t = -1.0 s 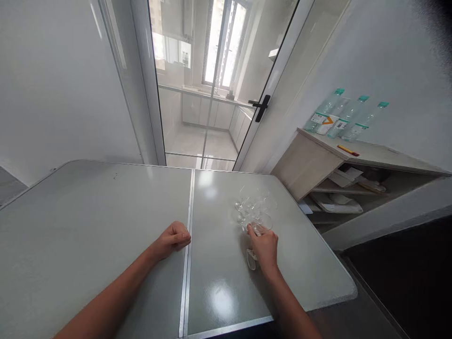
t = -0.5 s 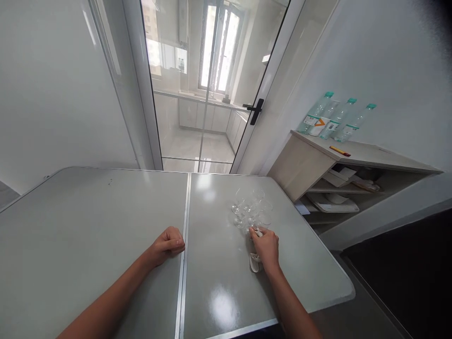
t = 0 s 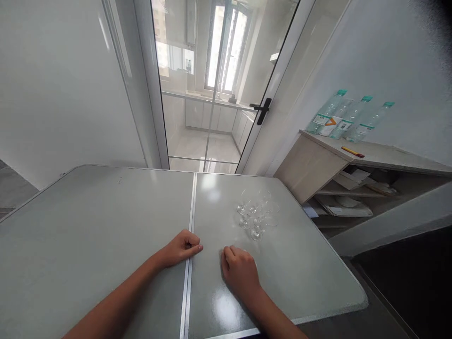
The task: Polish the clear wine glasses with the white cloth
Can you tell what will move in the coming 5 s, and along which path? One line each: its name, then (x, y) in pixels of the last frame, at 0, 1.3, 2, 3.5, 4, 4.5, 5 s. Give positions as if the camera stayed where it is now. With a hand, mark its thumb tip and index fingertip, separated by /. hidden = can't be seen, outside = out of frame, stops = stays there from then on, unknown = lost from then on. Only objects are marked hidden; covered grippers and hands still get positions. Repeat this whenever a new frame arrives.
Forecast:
left hand: (203, 248)/(186, 247) (161, 188)/(160, 205) (186, 208)/(173, 210) (200, 215)/(184, 216) (203, 206)/(188, 214) (196, 204)/(183, 213) (189, 201)/(178, 213)
right hand: (227, 256)/(227, 263) (219, 256)/(220, 265) (220, 255)/(221, 263) (226, 244)/(235, 258) (225, 246)/(233, 258) stops

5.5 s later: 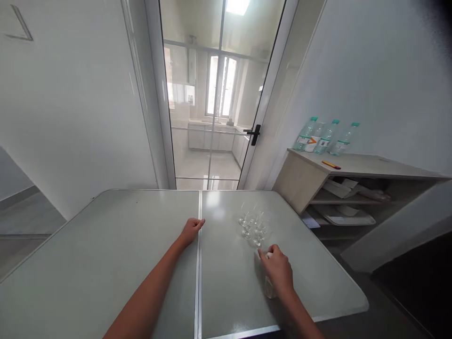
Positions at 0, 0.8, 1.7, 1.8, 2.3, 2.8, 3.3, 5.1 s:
white cloth: (269, 285) (240, 278) (251, 264) (251, 266) (219, 262) (193, 245) (184, 242) (184, 247)
clear wine glass: (258, 238) (232, 243) (162, 207) (161, 208) (161, 209) (158, 210) stops
clear wine glass: hidden hidden (247, 226) (247, 227) (212, 227) (182, 215) (171, 208) (170, 207)
clear wine glass: hidden hidden hidden hidden (257, 228) (257, 228) (257, 228) (165, 224)
left hand: (206, 220)/(193, 229) (220, 243)/(223, 229) (171, 207)/(158, 203) (170, 207)/(157, 203) (169, 206)/(157, 202) (163, 210)/(149, 206) (161, 213)/(150, 208) unknown
right hand: (260, 250)/(265, 253) (231, 245)/(231, 250) (245, 229)/(249, 230) (245, 228)/(249, 230) (207, 229)/(207, 231) (178, 221)/(179, 220) (166, 223)/(169, 212) (164, 231)/(164, 230)

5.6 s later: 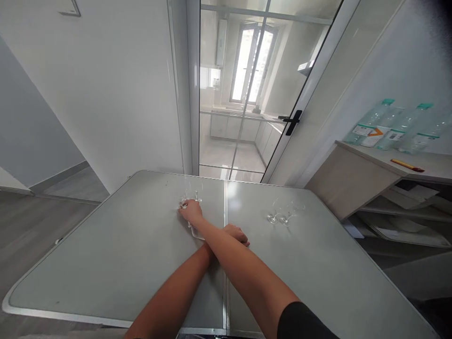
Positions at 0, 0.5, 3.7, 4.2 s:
white cloth: (194, 231) (233, 228) hidden (260, 246)
clear wine glass: hidden hidden (196, 210) (241, 224)
left hand: (246, 245)/(236, 249) (246, 242)/(240, 246) (241, 242)/(243, 240) (240, 211)/(249, 220)
right hand: (181, 211)/(182, 207) (231, 209)/(229, 206) (200, 207)/(199, 206) (256, 218)/(256, 221)

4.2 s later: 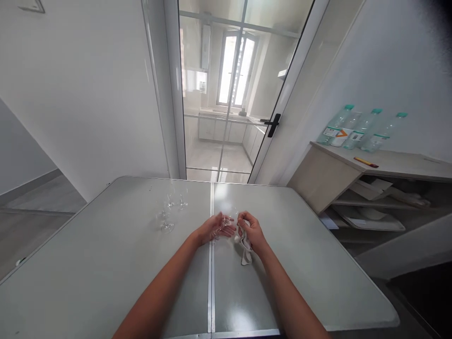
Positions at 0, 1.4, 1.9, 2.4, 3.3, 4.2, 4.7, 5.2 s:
white cloth: (244, 246) (238, 225) (253, 227) (244, 220) (245, 251) (242, 235) (298, 217) (298, 209)
clear wine glass: (226, 226) (212, 219) (219, 219) (217, 221) (217, 225) (210, 218) (211, 215) (214, 220)
left hand: (224, 213)/(234, 221) (222, 217)/(220, 220) (229, 222)/(227, 220) (230, 226)/(226, 228) (227, 237)/(229, 233) (218, 217)/(217, 216) (221, 218)/(218, 218) (221, 215)/(222, 213)
right hand: (239, 219)/(240, 222) (254, 215)/(247, 214) (255, 207)/(260, 219) (253, 196)/(258, 206) (269, 251)/(274, 256) (269, 232)/(266, 236) (297, 212)/(295, 213) (306, 196)/(304, 200)

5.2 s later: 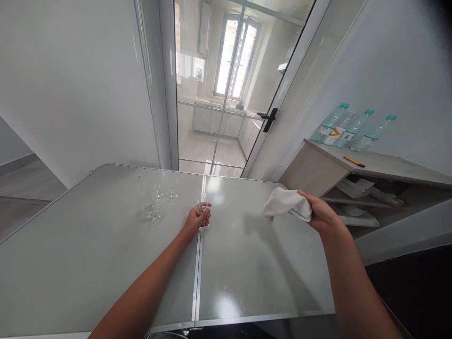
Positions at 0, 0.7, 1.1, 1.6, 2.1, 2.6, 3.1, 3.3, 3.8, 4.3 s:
white cloth: (287, 203) (227, 218) (234, 220) (230, 221) (232, 224) (230, 218) (227, 221) (232, 216) (227, 213) (215, 222)
clear wine glass: (203, 212) (220, 223) (223, 227) (222, 226) (226, 226) (220, 228) (221, 225) (222, 228) (218, 221) (219, 220)
left hand: (210, 208)/(212, 206) (220, 231)/(223, 213) (223, 236)/(227, 225) (223, 235)/(224, 219) (226, 237)/(228, 220) (221, 228)/(221, 236) (221, 231)/(220, 234) (223, 228)/(226, 233) (221, 221)/(226, 214) (223, 231)/(220, 229)
right hand: (295, 191)/(293, 194) (230, 222)/(230, 222) (235, 226)/(225, 212) (234, 218)/(225, 210) (238, 215)/(229, 209) (234, 225)/(224, 222) (231, 216)/(222, 214) (239, 216)/(231, 211) (240, 211)/(235, 204) (222, 226)/(218, 230)

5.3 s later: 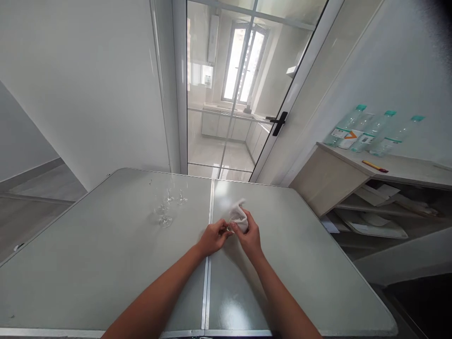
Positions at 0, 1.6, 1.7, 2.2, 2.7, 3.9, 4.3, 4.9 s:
white cloth: (238, 217) hidden (229, 226) (225, 238) (224, 234) (227, 230) (225, 235) (225, 233)
clear wine glass: (230, 224) (229, 222) (227, 219) (223, 215) (221, 220) (216, 215) (216, 218) (218, 220)
left hand: (231, 233)/(227, 232) (229, 225)/(224, 230) (226, 225)/(222, 233) (224, 221)/(218, 220) (223, 222)/(223, 212) (216, 220)/(217, 205) (218, 225)/(216, 206) (223, 231)/(221, 209)

